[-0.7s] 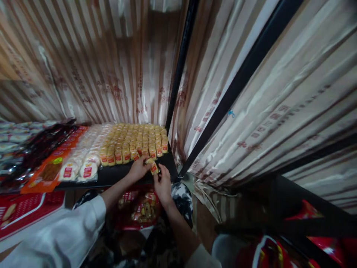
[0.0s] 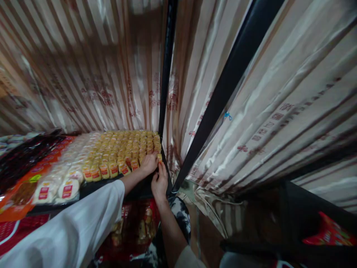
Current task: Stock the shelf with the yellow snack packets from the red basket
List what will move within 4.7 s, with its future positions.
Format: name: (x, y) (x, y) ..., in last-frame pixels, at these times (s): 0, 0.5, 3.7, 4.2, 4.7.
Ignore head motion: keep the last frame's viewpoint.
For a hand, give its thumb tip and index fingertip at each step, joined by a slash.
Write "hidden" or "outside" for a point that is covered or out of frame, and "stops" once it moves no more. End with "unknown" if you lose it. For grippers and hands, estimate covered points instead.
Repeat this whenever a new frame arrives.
yellow snack packet: hidden hidden hidden (126, 223) (128, 212)

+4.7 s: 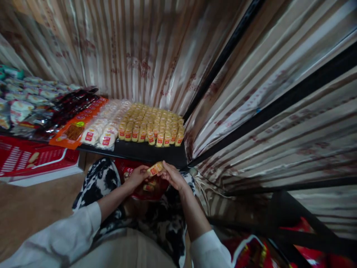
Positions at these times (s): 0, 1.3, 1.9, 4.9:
yellow snack packet: (156, 169) (175, 142) stops
left hand: (153, 173)/(151, 171) (173, 151)/(176, 148) (176, 151)/(177, 148) unknown
right hand: (161, 162)/(158, 166) (178, 146)/(179, 142) (179, 148)/(177, 144) unknown

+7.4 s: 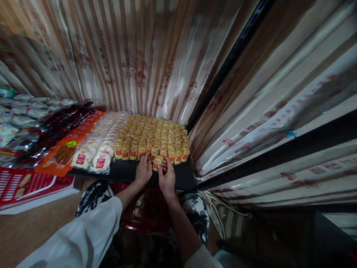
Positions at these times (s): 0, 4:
left hand: (150, 161)/(151, 152) (142, 202)/(143, 200)

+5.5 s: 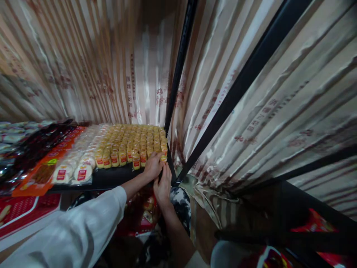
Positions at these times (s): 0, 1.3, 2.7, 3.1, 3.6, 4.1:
left hand: (161, 161)/(164, 154) (163, 164)/(168, 158) (161, 173)/(165, 165) (161, 172)/(164, 164) (162, 173)/(166, 163) (163, 175)/(166, 163)
right hand: (158, 174)/(164, 163) (159, 169)/(164, 158) (169, 143)/(163, 145) (169, 143)/(165, 142) (164, 153)/(167, 149) (165, 161)/(168, 155)

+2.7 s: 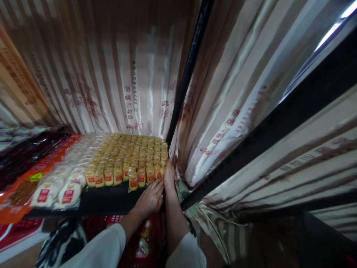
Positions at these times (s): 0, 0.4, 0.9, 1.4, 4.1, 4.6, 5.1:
right hand: (171, 160)/(165, 160) (171, 160)/(167, 157) (166, 171)/(169, 166) (167, 183)/(170, 175) unknown

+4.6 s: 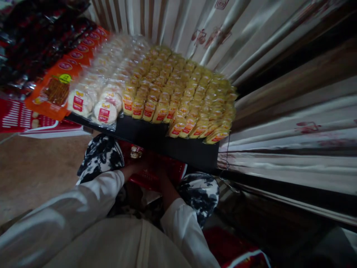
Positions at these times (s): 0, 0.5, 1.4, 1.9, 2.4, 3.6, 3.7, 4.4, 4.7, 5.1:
yellow snack packet: hidden hidden (155, 147) (164, 123) (167, 123) (171, 121) stops

